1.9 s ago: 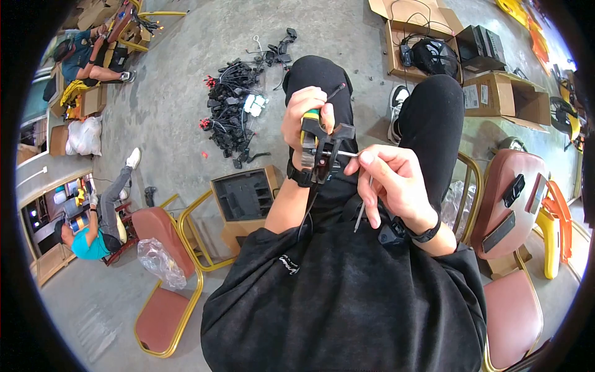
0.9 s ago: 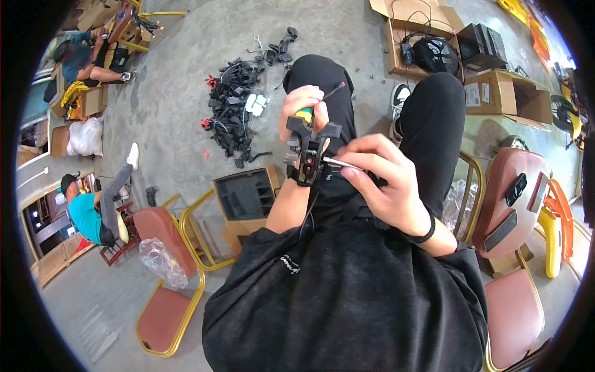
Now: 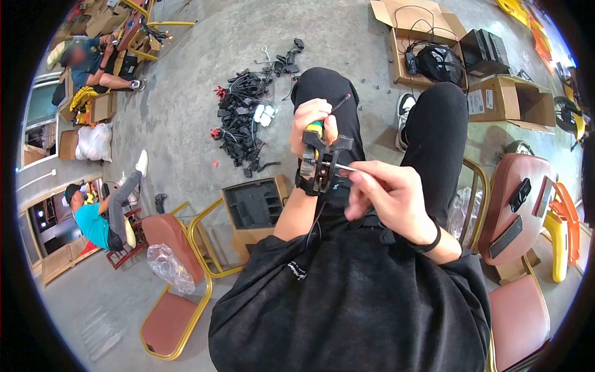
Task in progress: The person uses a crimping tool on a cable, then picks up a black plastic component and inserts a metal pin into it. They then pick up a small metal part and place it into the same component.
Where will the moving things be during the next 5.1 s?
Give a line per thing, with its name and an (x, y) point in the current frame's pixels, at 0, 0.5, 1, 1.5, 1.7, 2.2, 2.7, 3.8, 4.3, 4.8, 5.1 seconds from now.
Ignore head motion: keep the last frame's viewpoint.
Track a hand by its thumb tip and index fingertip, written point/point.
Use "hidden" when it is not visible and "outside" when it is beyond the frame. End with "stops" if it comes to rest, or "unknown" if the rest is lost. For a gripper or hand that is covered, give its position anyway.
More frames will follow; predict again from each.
silver L-shaped hex key: (351, 169) (353, 170) (376, 193) (351, 172) (377, 158) (363, 186) (372, 191) (353, 175) (372, 192) (383, 159) (351, 173)
right hand: (358, 174)/(346, 176) (353, 184)/(348, 170) (368, 163)/(350, 186) (355, 179)/(349, 163) (358, 179)/(355, 162) (366, 174)/(350, 192) (368, 166)/(357, 195) (353, 186)/(345, 173) (366, 166)/(349, 197) (356, 183)/(344, 161) (352, 181)/(338, 186)

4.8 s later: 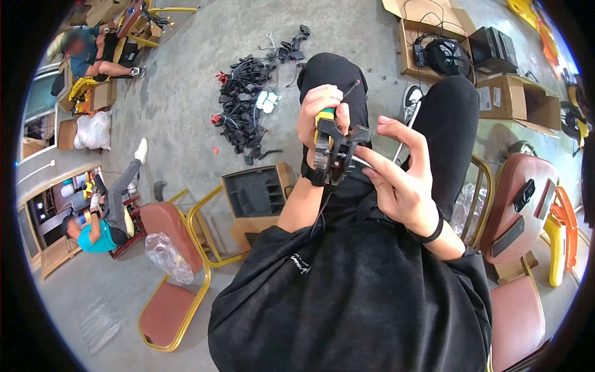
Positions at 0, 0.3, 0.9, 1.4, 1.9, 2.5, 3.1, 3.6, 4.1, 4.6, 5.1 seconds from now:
black plastic component with cable: (343, 155) (340, 157) (344, 156) (339, 156) (340, 154) (340, 155) (343, 155) (342, 157) (349, 154) (365, 148) (366, 150)
silver L-shaped hex key: (398, 151) (365, 163) (388, 188) (396, 150) (366, 164) (366, 160) (366, 161) (397, 152) (417, 179) hidden hidden
right hand: (368, 174)/(359, 151) (366, 172)/(350, 177) (381, 158)/(358, 188) (370, 166)/(367, 149) (366, 173)/(360, 164) (365, 165)/(359, 157) (373, 166)/(355, 174) (371, 163)/(363, 148) (414, 191)/(397, 190) (453, 227)/(462, 218) (428, 241)/(432, 232)

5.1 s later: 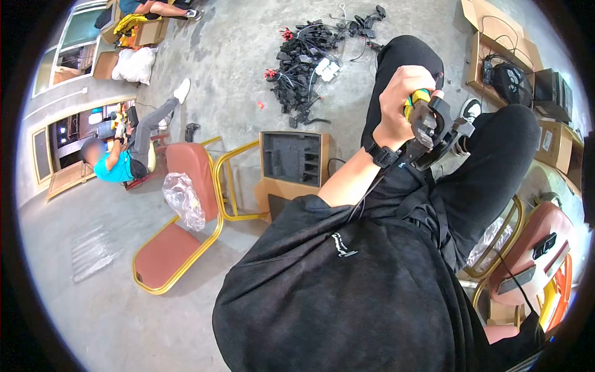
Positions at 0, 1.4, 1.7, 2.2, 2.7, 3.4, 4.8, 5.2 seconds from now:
pliers with yellow-green handles: (418, 108) (411, 107) (405, 105) (406, 105) (397, 98) (408, 106) (413, 111) (408, 107)
black plastic component with cable: (443, 144) (428, 141) (418, 140) (416, 138) (402, 136) (420, 140) (424, 145) (420, 142)
silver L-shaped hex key: hidden (488, 205) (454, 170) (453, 154) (450, 157) (461, 190) (465, 192) (479, 154)
left hand: (441, 93)/(432, 87) (431, 88)/(429, 83) (431, 88)/(425, 82) (431, 86)/(426, 82) (427, 87)/(421, 83) (434, 89)/(428, 84) (438, 94)/(432, 89) (434, 90)/(428, 85)
right hand: (474, 254)/(480, 246) (512, 223)/(486, 228) (467, 159)/(437, 176) (458, 160)/(439, 160) (454, 168)/(441, 154) (468, 159)/(437, 173) (464, 160)/(439, 175) (454, 160)/(457, 142)

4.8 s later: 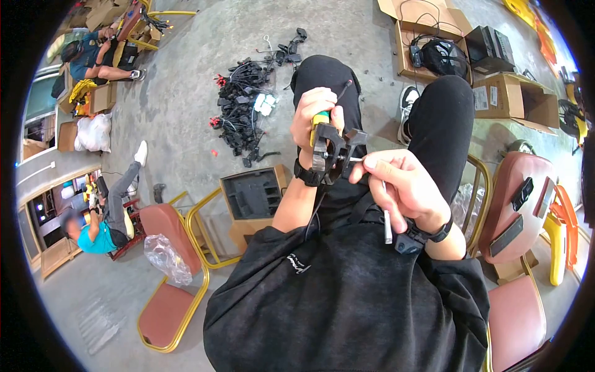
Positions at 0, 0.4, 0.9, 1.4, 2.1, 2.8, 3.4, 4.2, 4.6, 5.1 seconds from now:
pliers with yellow-green handles: (320, 129) (315, 128) (318, 129) (340, 132) (336, 196) hidden hidden hidden hidden hidden
black plastic component with cable: (339, 156) (335, 154) (338, 155) (365, 151) (385, 189) (424, 172) (415, 164) (413, 161) (416, 166) (407, 164)
silver L-shaped hex key: (384, 186) (390, 146) (359, 160) (397, 179) hidden hidden hidden hidden (439, 181) (415, 182)
small dark metal part: hidden hidden hidden hidden hidden hidden hidden hidden (283, 127) (399, 166)
left hand: (341, 105)/(331, 103) (337, 103)/(327, 101) (336, 103)/(331, 102) (355, 109)/(349, 105) (331, 187)/(333, 165) (306, 134)/(299, 131) (315, 159)/(309, 156) (321, 151)/(316, 150) (295, 139)/(292, 142) (402, 175)/(404, 163)
right hand: (373, 158)/(353, 180) (368, 160)/(360, 145) (359, 175)/(346, 165) (365, 179)/(371, 157) (394, 191)/(394, 183) (433, 173)/(425, 163) (423, 165)/(415, 155) (423, 162)/(414, 156) (425, 167)/(414, 167) (408, 169)/(409, 163)

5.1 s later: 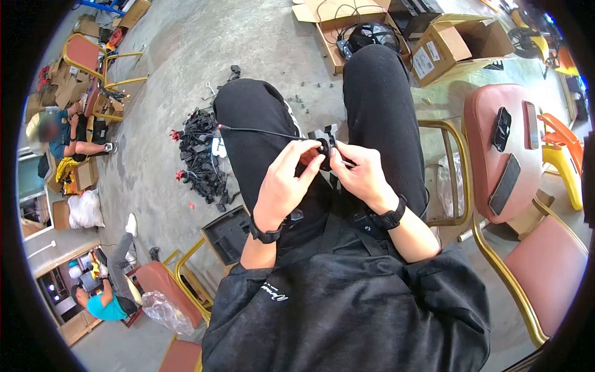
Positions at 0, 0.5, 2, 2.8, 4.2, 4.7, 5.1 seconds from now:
black plastic component with cable: (325, 147) (313, 130) (268, 23) (267, 21) outside outside outside
silver L-shaped hex key: (348, 164) (340, 148) (284, 36) (287, 37) outside outside outside
small dark metal part: (314, 152) (308, 131) hidden hidden hidden hidden hidden
left hand: (322, 160)/(319, 146) (317, 134)/(309, 131) (262, 21)/(272, 31) (265, 23)/(273, 37) (196, 41)/(207, 48) unknown
right hand: (333, 153)/(332, 147) (326, 135)/(332, 136) (276, 31)/(284, 28) (277, 27)/(279, 19) outside outside outside

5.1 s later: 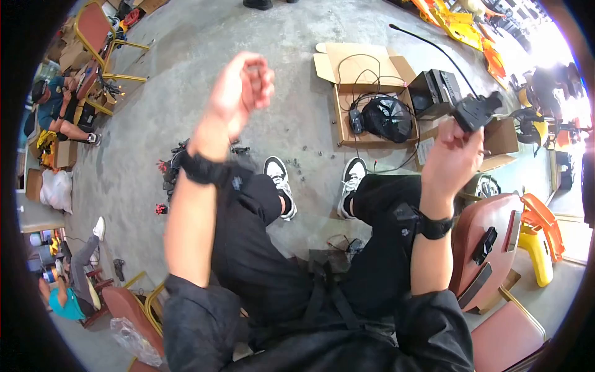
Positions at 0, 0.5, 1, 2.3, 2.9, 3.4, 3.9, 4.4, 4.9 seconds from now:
black plastic component with cable: (476, 112) (469, 114) (424, 75) (461, 137) (454, 136) (441, 150) (356, 142) (308, 196) (258, 218)
silver L-shaped hex key: (483, 153) (448, 120) (409, 86) hidden (429, 151) (413, 160) (394, 192) hidden hidden
left hand: (254, 56)/(263, 66) (308, 57)/(302, 66) (325, 64)/(325, 59) (318, 57)/(320, 58) (299, 47)/(301, 50) (314, 17)/(306, 8) (372, 128)/(378, 131) (352, 160)/(355, 164) (339, 172)/(337, 170)
right hand: (479, 123)/(466, 104) (468, 112)/(471, 114) (424, 75)/(424, 74) (465, 126)/(457, 129) (464, 123)/(457, 124) (432, 157)/(442, 144) (381, 157)/(370, 148) (335, 203)/(310, 204) (288, 216)/(269, 228)

